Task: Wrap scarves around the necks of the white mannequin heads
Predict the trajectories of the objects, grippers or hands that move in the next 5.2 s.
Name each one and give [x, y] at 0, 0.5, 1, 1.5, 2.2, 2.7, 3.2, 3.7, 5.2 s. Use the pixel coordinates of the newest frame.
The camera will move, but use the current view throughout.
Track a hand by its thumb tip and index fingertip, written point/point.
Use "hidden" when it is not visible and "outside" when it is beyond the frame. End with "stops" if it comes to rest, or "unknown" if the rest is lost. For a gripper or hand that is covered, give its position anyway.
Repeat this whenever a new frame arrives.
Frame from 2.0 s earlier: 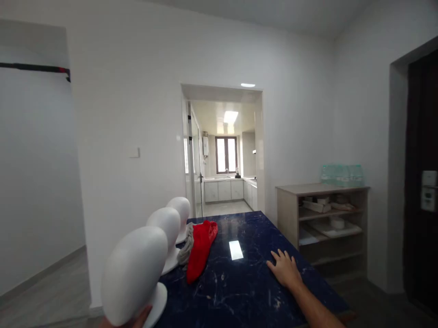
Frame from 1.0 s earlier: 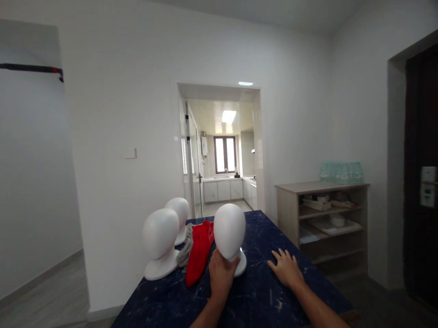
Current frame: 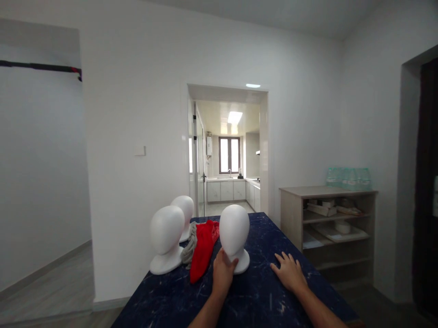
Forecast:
red scarf: [202, 251] [202, 251] [202, 251] [202, 251] [202, 251] [202, 251] [202, 248] [199, 250] [225, 232]
left hand: [234, 260]/[227, 247] [235, 261]/[228, 250] [235, 262]/[228, 250] [236, 264]/[225, 249] [236, 265]/[226, 249] [225, 270]/[217, 254] [192, 272]/[194, 274] [178, 248]/[183, 249] [200, 195]/[205, 193]

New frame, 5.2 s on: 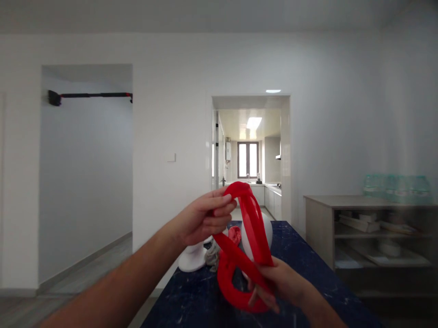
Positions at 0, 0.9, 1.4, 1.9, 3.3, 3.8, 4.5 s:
red scarf: [255, 237] [309, 218] [291, 199] [292, 265] [261, 279] stops
left hand: [233, 199]/[237, 198] [226, 192]/[218, 191] [225, 192]/[227, 193] [225, 237]/[225, 238] [259, 285]/[258, 265] [267, 278]/[258, 260] [254, 269]/[251, 267]
right hand: [255, 265]/[247, 286] [319, 217]/[322, 227] [301, 204]/[304, 209] [288, 237]/[286, 235] [266, 270]/[267, 272] [259, 270]/[255, 272] [267, 271]/[268, 267]

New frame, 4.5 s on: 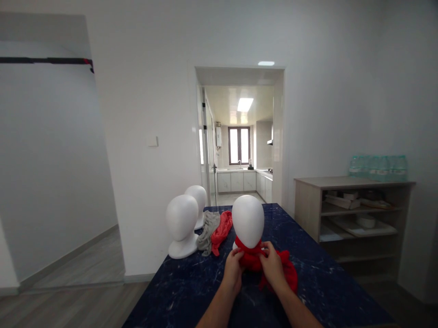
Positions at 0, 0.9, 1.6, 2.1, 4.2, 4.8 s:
white mannequin head: [248, 226] [248, 226] [248, 226] [248, 226] [249, 223] [319, 175]
red scarf: [253, 258] [248, 264] [268, 265] [271, 251] [291, 253] [327, 233]
left hand: [245, 251]/[243, 249] [238, 245]/[242, 244] [241, 246]/[246, 245] unknown
right hand: [258, 251]/[259, 248] [247, 290]/[243, 275] [299, 281]/[295, 279] [312, 244]/[306, 243] unknown

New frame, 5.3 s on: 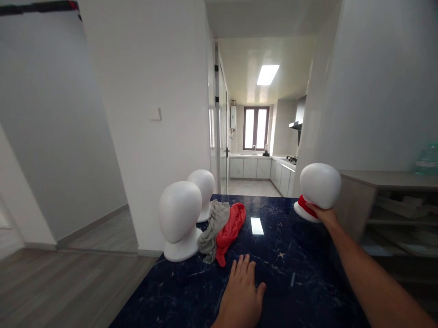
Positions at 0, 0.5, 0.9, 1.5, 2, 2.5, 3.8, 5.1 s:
white mannequin head: [318, 190] [306, 196] stops
white mannequin head: [181, 219] [181, 219] [181, 219] [181, 219] [181, 217] [171, 215] hidden [259, 237]
red scarf: [307, 206] [299, 212] [310, 217] stops
left hand: [263, 287]/[256, 263] [263, 287]/[256, 264] [259, 280]/[253, 259] [203, 275]/[202, 280] [188, 236]/[177, 224] [181, 236]/[170, 229] unknown
right hand: [306, 203]/[319, 203] [297, 209]/[310, 208] [308, 237]/[321, 234] [299, 269]/[306, 257] stops

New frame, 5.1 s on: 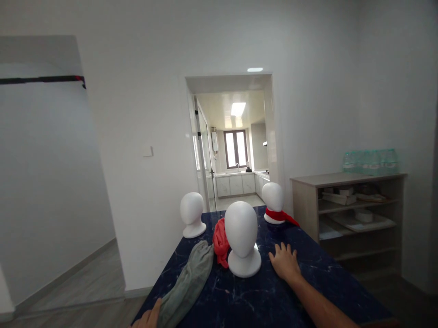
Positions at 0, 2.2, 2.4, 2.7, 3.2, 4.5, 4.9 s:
gray scarf: hidden hidden hidden [194, 275] [230, 237] [220, 189] [230, 250]
right hand: [271, 253]/[277, 246] [271, 253]/[277, 246] [271, 253]/[277, 246] [277, 248]/[278, 242] [224, 236]/[227, 212] [305, 256]/[299, 245] [220, 281]/[215, 244]

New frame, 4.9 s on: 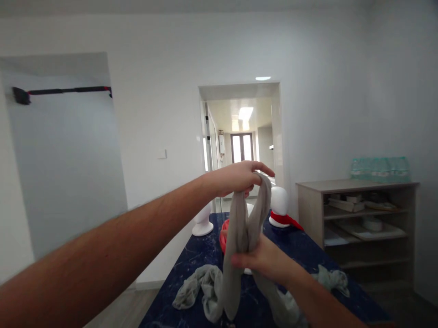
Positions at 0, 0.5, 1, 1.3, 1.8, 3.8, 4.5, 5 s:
gray scarf: [241, 241] [288, 202] [301, 193] [296, 196] [276, 231] [285, 264] [289, 270] [289, 271]
left hand: [259, 188]/[274, 178] [230, 165]/[238, 158] [229, 175]/[232, 170] [225, 187]/[224, 185] [223, 195]/[224, 196] [255, 266]/[253, 261] [253, 266]/[255, 257] [255, 266]/[255, 257]
right hand: [233, 265]/[227, 237] [294, 211]/[292, 215] [311, 201]/[317, 202] [302, 194]/[307, 203] [272, 203]/[270, 207] [257, 259]/[258, 263] [248, 266]/[248, 257] [250, 275]/[248, 256]

